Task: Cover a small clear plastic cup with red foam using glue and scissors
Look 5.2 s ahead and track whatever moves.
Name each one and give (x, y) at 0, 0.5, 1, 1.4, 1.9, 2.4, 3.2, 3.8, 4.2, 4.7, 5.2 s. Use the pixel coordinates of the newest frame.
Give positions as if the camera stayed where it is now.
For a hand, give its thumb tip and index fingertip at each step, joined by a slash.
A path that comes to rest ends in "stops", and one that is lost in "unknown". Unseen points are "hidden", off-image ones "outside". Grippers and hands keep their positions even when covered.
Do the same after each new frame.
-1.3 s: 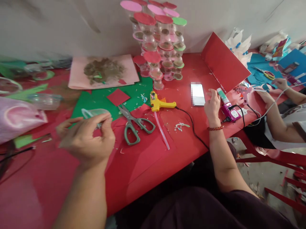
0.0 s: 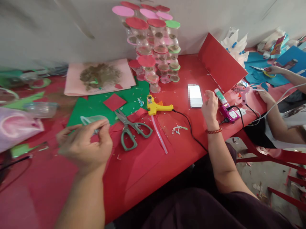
small clear plastic cup: (94, 122) (96, 122) (99, 122) (100, 121) (100, 122) (101, 122) (104, 120) (110, 124) (112, 124) (111, 124) (123, 121)
left hand: (107, 125)/(106, 120) (109, 124)/(108, 120) (111, 124)/(111, 120) (112, 124)/(111, 118) (111, 124)/(111, 117) (112, 124)/(112, 118) (114, 121)/(111, 118) (118, 123)/(108, 120) (120, 124)/(107, 121) (118, 125)/(104, 119) (116, 123)/(111, 116)
right hand: (208, 104)/(204, 91) (208, 104)/(203, 92) (206, 102)/(201, 90) (205, 102)/(200, 90) (207, 101)/(202, 89) (207, 102)/(201, 92) (194, 95)/(188, 92) (111, 123)/(120, 123) (118, 123)/(120, 124) (118, 125)/(118, 122) (113, 129)/(113, 114)

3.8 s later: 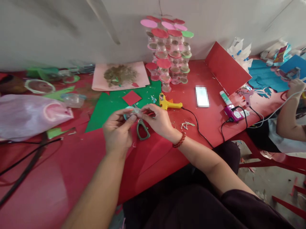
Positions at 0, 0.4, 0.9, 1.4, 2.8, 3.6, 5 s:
small clear plastic cup: (131, 114) (131, 114) (131, 115) (140, 113) (143, 113) (145, 113) (148, 115)
left hand: (137, 114)/(130, 111) (139, 115)/(129, 111) (138, 115)/(126, 109) (136, 114)/(131, 108) (136, 114)/(135, 117) (138, 115)/(138, 118) (139, 114)/(141, 118)
right hand: (132, 113)/(139, 115) (136, 115)/(137, 115) (136, 117)/(136, 114) (131, 120)/(132, 107) (138, 112)/(136, 104) (141, 111)/(139, 105) (143, 110)/(145, 107)

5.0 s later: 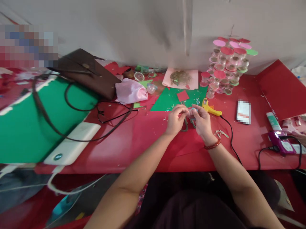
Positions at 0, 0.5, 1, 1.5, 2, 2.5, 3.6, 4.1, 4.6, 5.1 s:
small clear plastic cup: (192, 113) (190, 113) (191, 113) (190, 112) (192, 109) (185, 107) (187, 112) (171, 100) (174, 101) (170, 99)
yellow hot glue gun: (210, 109) (210, 109) (210, 109) (210, 109) (210, 109) (210, 109) (210, 109) (206, 107) (206, 104) (204, 96)
left hand: (187, 110)/(186, 114) (186, 110)/(185, 113) (186, 109)/(184, 111) (187, 109)/(186, 113) (170, 104)/(172, 100) (182, 104)/(184, 102) (191, 116)/(189, 109) (166, 96)/(173, 97) (172, 95)/(172, 96) (167, 98)/(166, 91)
right hand: (191, 108)/(192, 106) (191, 106)/(190, 105) (190, 108)/(190, 105) (191, 108)/(192, 104) (196, 106)/(196, 101) (197, 102)/(192, 100) (189, 109)/(191, 109) (210, 113)/(211, 105) (208, 109)/(208, 103) (196, 100)/(201, 102)

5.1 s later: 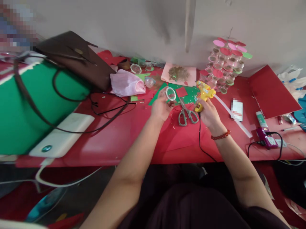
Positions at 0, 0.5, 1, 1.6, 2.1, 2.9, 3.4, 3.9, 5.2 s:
small clear plastic cup: (170, 95) (177, 99) (178, 101) (179, 102) (179, 102) (179, 101) (176, 100) (173, 98) (171, 95)
yellow hot glue gun: (205, 93) (201, 101) (198, 104) (197, 104) (197, 104) (199, 104) (199, 103) (198, 104) (194, 106)
left hand: (168, 93)/(167, 87) (174, 98)/(175, 94) (175, 99)/(177, 96) (177, 99)/(178, 97) (176, 98)/(178, 97) (175, 98)/(178, 96) (173, 95)/(176, 97) (166, 91)/(175, 95) (166, 89)/(169, 91)
right hand: (197, 97)/(201, 99) (195, 106)/(193, 107) (195, 108)/(192, 113) (192, 107)/(193, 116) (192, 108)/(194, 117) (193, 107)/(196, 116) (192, 106)/(196, 116) (191, 107)/(196, 117) (188, 111)/(191, 117)

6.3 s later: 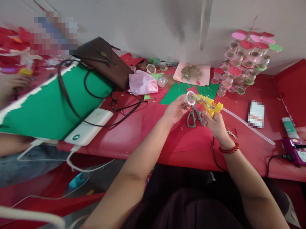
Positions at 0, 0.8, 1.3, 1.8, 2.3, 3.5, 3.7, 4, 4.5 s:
small clear plastic cup: (190, 99) (190, 98) (187, 96) (184, 92) (183, 91) (184, 92) (185, 92) (186, 94) (185, 95)
left hand: (186, 95)/(186, 96) (187, 98)/(184, 96) (184, 100)/(180, 96) (181, 96)/(179, 85) (182, 95)/(177, 81) (181, 97)/(179, 85) (181, 96)/(180, 86) (182, 96)/(181, 86) (180, 96)/(182, 88)

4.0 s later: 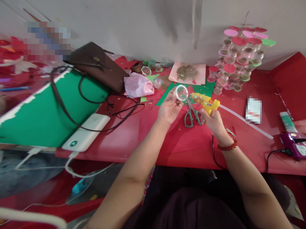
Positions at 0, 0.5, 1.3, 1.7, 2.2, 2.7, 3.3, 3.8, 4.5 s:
small clear plastic cup: (181, 94) (181, 95) (185, 98) (187, 100) (186, 99) (185, 97) (181, 93) (178, 91) (179, 91)
left hand: (178, 96)/(176, 86) (176, 96)/(178, 88) (180, 99)/(183, 93) (183, 100)/(185, 96) (182, 94)/(182, 98) (183, 97)/(179, 97) (179, 95)/(175, 94) (176, 94)/(172, 86) (176, 96)/(172, 85)
right hand: (197, 107)/(202, 115) (198, 107)/(204, 116) (198, 106)/(204, 115) (198, 107)/(202, 116) (196, 110)/(200, 118) (195, 110)/(198, 116) (193, 111)/(198, 117) (194, 111)/(198, 118) (197, 108)/(200, 116)

